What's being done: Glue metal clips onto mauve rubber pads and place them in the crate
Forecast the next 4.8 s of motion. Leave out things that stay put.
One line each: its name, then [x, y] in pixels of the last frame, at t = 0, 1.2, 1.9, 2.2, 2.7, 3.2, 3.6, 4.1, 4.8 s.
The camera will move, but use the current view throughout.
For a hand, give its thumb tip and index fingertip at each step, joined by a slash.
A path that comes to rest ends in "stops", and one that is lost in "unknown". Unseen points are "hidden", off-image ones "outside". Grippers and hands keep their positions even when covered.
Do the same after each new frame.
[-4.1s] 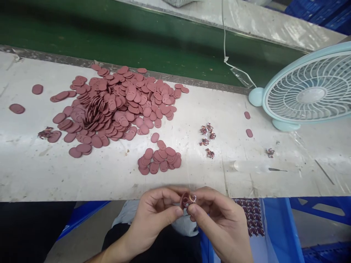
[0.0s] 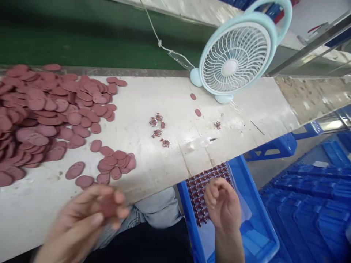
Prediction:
translucent glue bottle: [197, 145] [158, 201] [153, 204] [146, 206] [194, 143] [184, 141] stops
mauve oval rubber pad: hidden [131, 198] [131, 200] [132, 199] [124, 197] [115, 202] [109, 202] [119, 203] [126, 203]
small metal clip: [165, 143] [165, 143] [165, 143] [165, 143] [165, 143] [165, 143] [165, 143] [164, 164] [134, 199]
right hand: [225, 180]/[212, 180] [154, 203]/[159, 182] [158, 206]/[159, 185] [149, 212]/[154, 188] [207, 136]/[197, 135] [142, 147]/[146, 123] [165, 155]/[164, 144] [159, 167]/[157, 164] [132, 205]/[124, 202]

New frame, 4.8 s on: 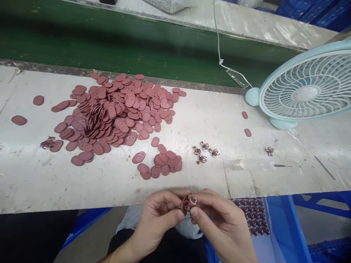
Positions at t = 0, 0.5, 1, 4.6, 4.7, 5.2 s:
translucent glue bottle: [254, 164] [254, 164] [254, 164] [241, 219] [240, 218] [248, 224]
mauve oval rubber pad: [139, 157] [139, 157] [139, 157] [191, 201] stops
left hand: [184, 212]/[181, 209] [184, 210]/[181, 209] [183, 207]/[180, 209] [189, 206]/[190, 191] stops
right hand: [192, 208]/[188, 203] [191, 207]/[189, 202] [190, 204]/[188, 199] [225, 218]/[226, 197] [228, 219]/[226, 198] [239, 227]/[233, 201]

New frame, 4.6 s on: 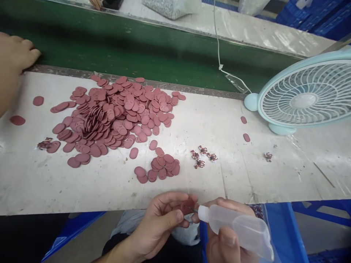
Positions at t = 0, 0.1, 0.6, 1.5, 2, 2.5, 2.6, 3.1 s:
translucent glue bottle: [237, 228] [235, 228] [243, 235] [254, 172] stops
mauve oval rubber pad: [187, 207] [187, 206] [185, 208] [177, 204] [172, 203] [182, 208] [181, 209] [182, 212]
small metal clip: [212, 156] [212, 156] [212, 156] [212, 156] [218, 157] [187, 205] [186, 206] [185, 208]
left hand: [185, 212]/[187, 197] [185, 212]/[187, 197] [183, 213]/[185, 198] [174, 206]/[177, 194] [171, 204]/[173, 193] [177, 217]/[177, 201] [178, 218]/[178, 202] [179, 219]/[176, 219]
right hand: [221, 226]/[223, 204] [223, 227]/[222, 205] [234, 237]/[229, 210] [253, 176]/[251, 168] [217, 159]/[217, 158] [189, 209]/[185, 209] stops

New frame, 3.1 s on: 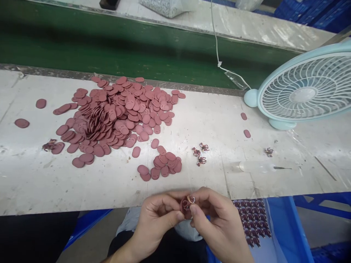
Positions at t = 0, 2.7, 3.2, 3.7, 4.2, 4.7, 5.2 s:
translucent glue bottle: [254, 167] [254, 167] [254, 167] [254, 167] [263, 205] [241, 238] [238, 238]
mauve oval rubber pad: [136, 152] hidden hidden hidden [186, 205] [187, 210] [188, 210]
right hand: [190, 204]/[188, 205] [246, 256]/[247, 253] [248, 251]/[249, 251] [275, 200]/[243, 186] [271, 206]/[247, 188] [229, 241]/[229, 211] [233, 243]/[231, 214]

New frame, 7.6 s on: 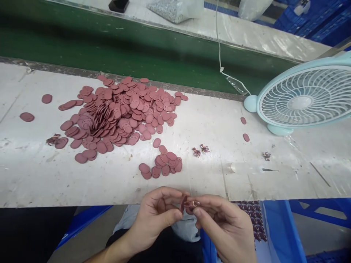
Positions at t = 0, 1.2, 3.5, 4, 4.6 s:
mauve oval rubber pad: [184, 204] [185, 206] [253, 260] [255, 260] hidden
small metal clip: [192, 205] [191, 204] [253, 259] [254, 259] hidden
left hand: [182, 214]/[181, 196] [179, 208]/[182, 210] unknown
right hand: [195, 209]/[195, 203] [189, 206]/[189, 203] [248, 255]/[252, 254] [249, 253]/[252, 253] [270, 188]/[239, 175]

